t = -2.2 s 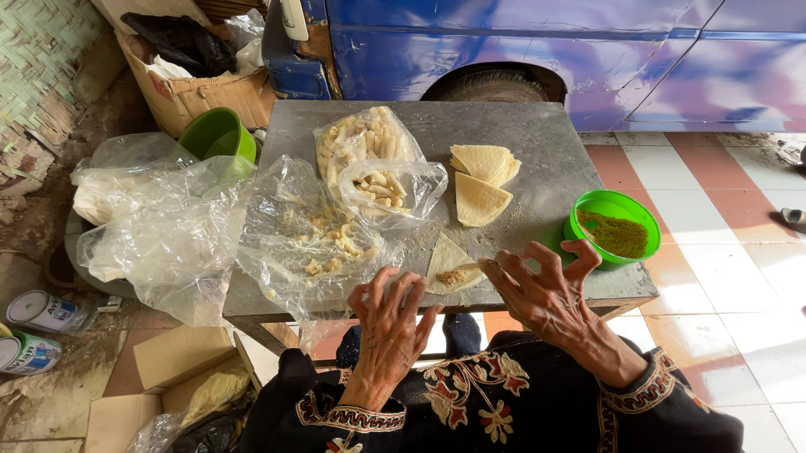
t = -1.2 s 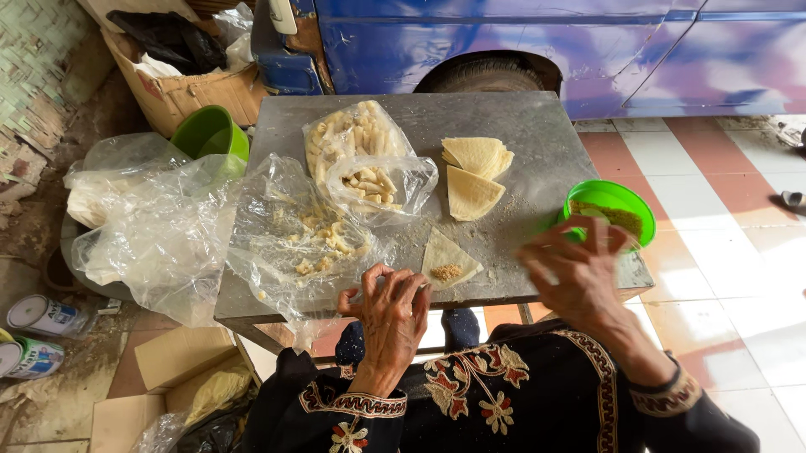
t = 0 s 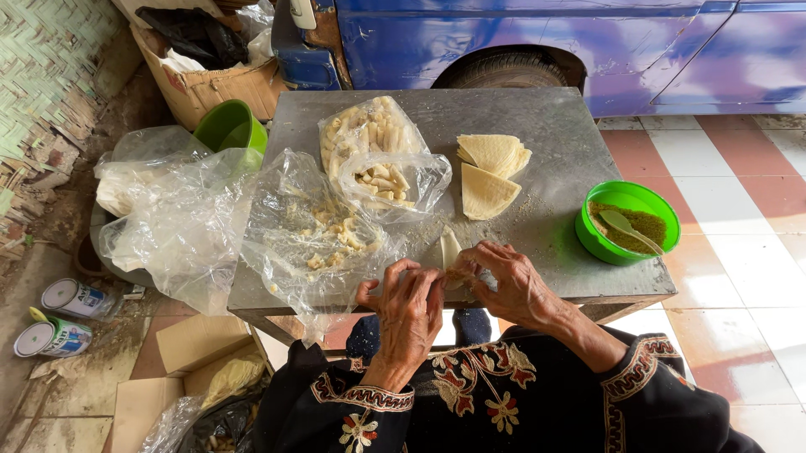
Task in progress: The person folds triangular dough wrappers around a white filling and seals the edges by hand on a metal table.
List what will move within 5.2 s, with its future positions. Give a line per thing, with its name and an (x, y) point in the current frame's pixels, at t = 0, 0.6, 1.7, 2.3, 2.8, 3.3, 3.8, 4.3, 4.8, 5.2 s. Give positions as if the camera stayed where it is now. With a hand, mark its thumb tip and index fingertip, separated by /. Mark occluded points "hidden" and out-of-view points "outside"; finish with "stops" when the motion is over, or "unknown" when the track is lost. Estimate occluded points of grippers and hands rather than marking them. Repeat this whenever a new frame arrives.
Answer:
left hand: (443, 284)/(440, 274) (446, 294)/(448, 282) (448, 284)/(447, 269) (441, 270)/(443, 258) (445, 275)/(441, 268) (443, 270)/(440, 261) (449, 273)/(440, 265) (444, 266)/(443, 256) (441, 263)/(442, 257) (434, 266)/(441, 254)
right hand: (476, 279)/(463, 261) (467, 279)/(466, 265) (464, 282)/(460, 269) (465, 263)/(462, 254) (468, 267)/(455, 253) (464, 267)/(452, 258) (462, 258)/(454, 248) (463, 261)/(457, 251) (461, 254)/(456, 243) (466, 252)/(452, 242)

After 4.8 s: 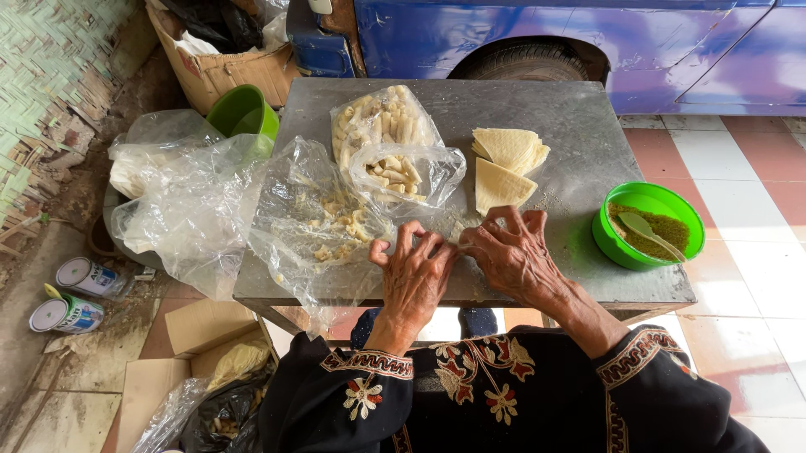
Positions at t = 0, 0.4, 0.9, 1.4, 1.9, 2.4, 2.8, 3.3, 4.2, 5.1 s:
triangular dough wrapper: (458, 243) (459, 239) (454, 235) (446, 222) (445, 221) (437, 212) (373, 176) (385, 196) stops
triangular dough wrapper: hidden hidden hidden hidden hidden hidden hidden hidden (499, 199) (540, 158)
stack of triangular dough wrappers: (499, 187) (499, 187) (499, 187) (499, 187) (499, 187) (499, 187) (499, 187) (499, 187) (494, 199) (503, 207)
left hand: (451, 259)/(452, 252) (444, 261)/(451, 249) (436, 265)/(449, 241) (436, 260)/(441, 230) (437, 261)/(440, 229) (426, 253)/(428, 225) (420, 256)/(416, 232) (425, 262)/(418, 243) (431, 265)/(427, 247) (450, 276)/(446, 246)
right hand: (472, 250)/(467, 239) (477, 248)/(463, 237) (483, 255)/(463, 235) (476, 242)/(456, 217) (479, 237)/(463, 217) (460, 224)/(455, 206) (393, 182)/(385, 163) (515, 187)/(517, 168) (504, 219)/(508, 199) (568, 146)/(545, 162)

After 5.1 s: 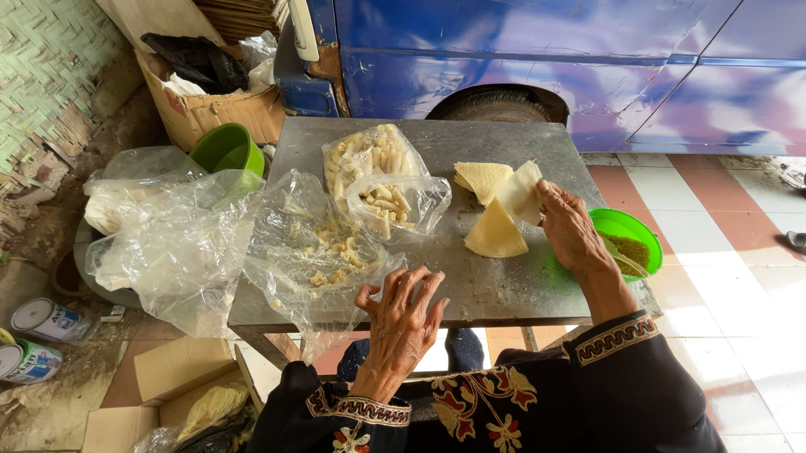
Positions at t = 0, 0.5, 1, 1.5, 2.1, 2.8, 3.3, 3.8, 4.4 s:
triangular dough wrapper: (521, 193) (441, 278) (442, 271) (435, 281) (430, 296) (423, 294) (414, 297) (419, 297) (406, 306)
left hand: (444, 304)/(440, 275) (426, 294)/(424, 288) (413, 285)/(410, 279) (427, 303)/(410, 274) (418, 311)/(411, 277) (413, 302)/(408, 282) (401, 297)/(400, 287) (406, 296)/(401, 288) (391, 297)/(396, 293)
right hand: (546, 182)/(527, 197) (465, 269)/(451, 282) (461, 272)/(460, 275) (439, 294)/(437, 295) (456, 299)/(448, 298) (444, 295)/(441, 307) (443, 295)/(446, 287) (449, 307)/(454, 297) (425, 342)/(417, 330)

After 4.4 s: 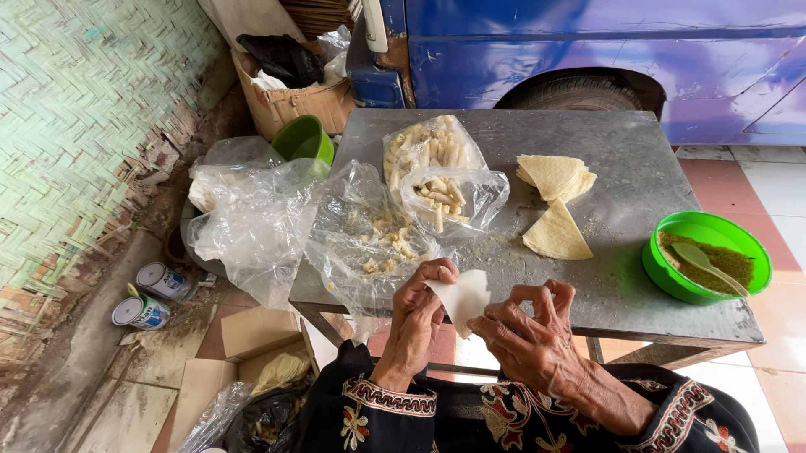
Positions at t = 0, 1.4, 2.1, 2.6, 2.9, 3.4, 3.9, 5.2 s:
triangular dough wrapper: (462, 298) (473, 296) (483, 307) (486, 316) (492, 315) (497, 281) (538, 277) (511, 285)
left hand: (447, 288)/(452, 284) (462, 301)/(450, 274) (482, 314)/(478, 299) (463, 302)/(462, 316) (483, 323)/(483, 313) (474, 276)/(476, 267) (531, 271)/(528, 260) (489, 268)/(488, 265)
right hand: (480, 336)/(472, 324) (501, 308)/(499, 303) (504, 307)/(501, 300) (515, 312)/(513, 298) (511, 312)/(507, 297) (539, 293)/(538, 272) (560, 287)/(560, 268) (529, 300)/(541, 288)

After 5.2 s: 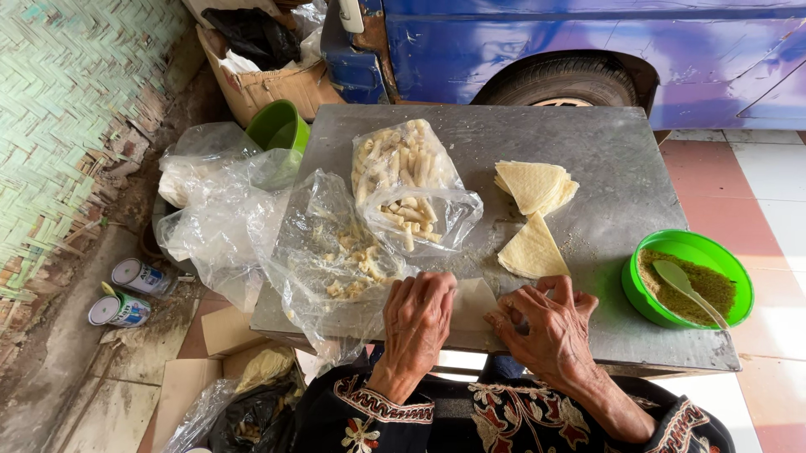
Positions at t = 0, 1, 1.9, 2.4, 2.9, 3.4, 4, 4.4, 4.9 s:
triangular dough wrapper: (474, 305) hidden hidden hidden hidden hidden (487, 289) stops
left hand: (451, 286)/(450, 284) (457, 334)/(445, 307) (462, 334)/(447, 315) (456, 338)/(444, 313) (458, 337)/(444, 316) (460, 337)/(448, 309) (470, 334)/(459, 308) stops
right hand: (490, 322)/(504, 308) (393, 269)/(359, 277) (417, 266)/(389, 267) (424, 265)/(401, 263) (411, 260)/(367, 262) (428, 254)/(403, 252) (501, 277)/(476, 265) (497, 288)/(464, 269) (505, 289)/(471, 276)

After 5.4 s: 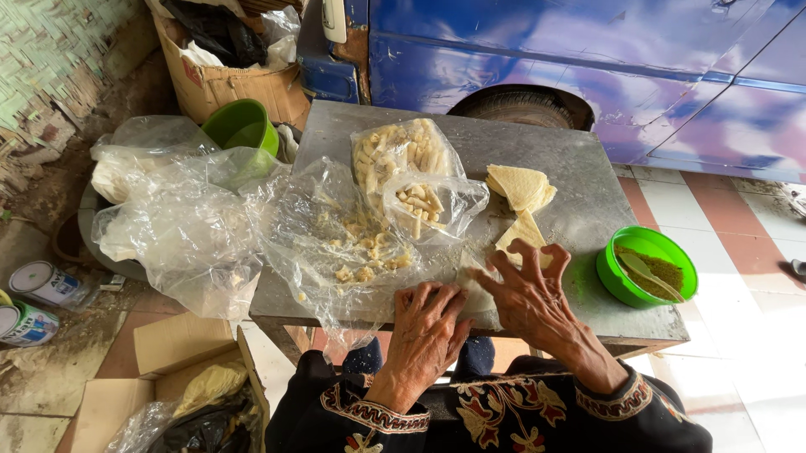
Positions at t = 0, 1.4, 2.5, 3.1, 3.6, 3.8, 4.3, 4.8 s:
pale plastic spoon: (649, 274) (641, 259) (513, 279) (497, 284) (653, 264) (670, 275) (659, 281) (659, 281)
left hand: (470, 322)/(460, 296) (471, 323)/(464, 293) (459, 318)/(448, 295) (457, 313)/(452, 297) (453, 310)/(451, 307) (453, 308)/(454, 304) (435, 311)/(453, 296) (454, 307)/(458, 296)
right hand: (504, 282)/(469, 269) (658, 265)/(647, 260) (532, 283)/(527, 271) (521, 291)/(513, 276) (669, 278)/(671, 279) (685, 285)/(697, 282) (517, 306)/(517, 291) (507, 302)/(503, 285)

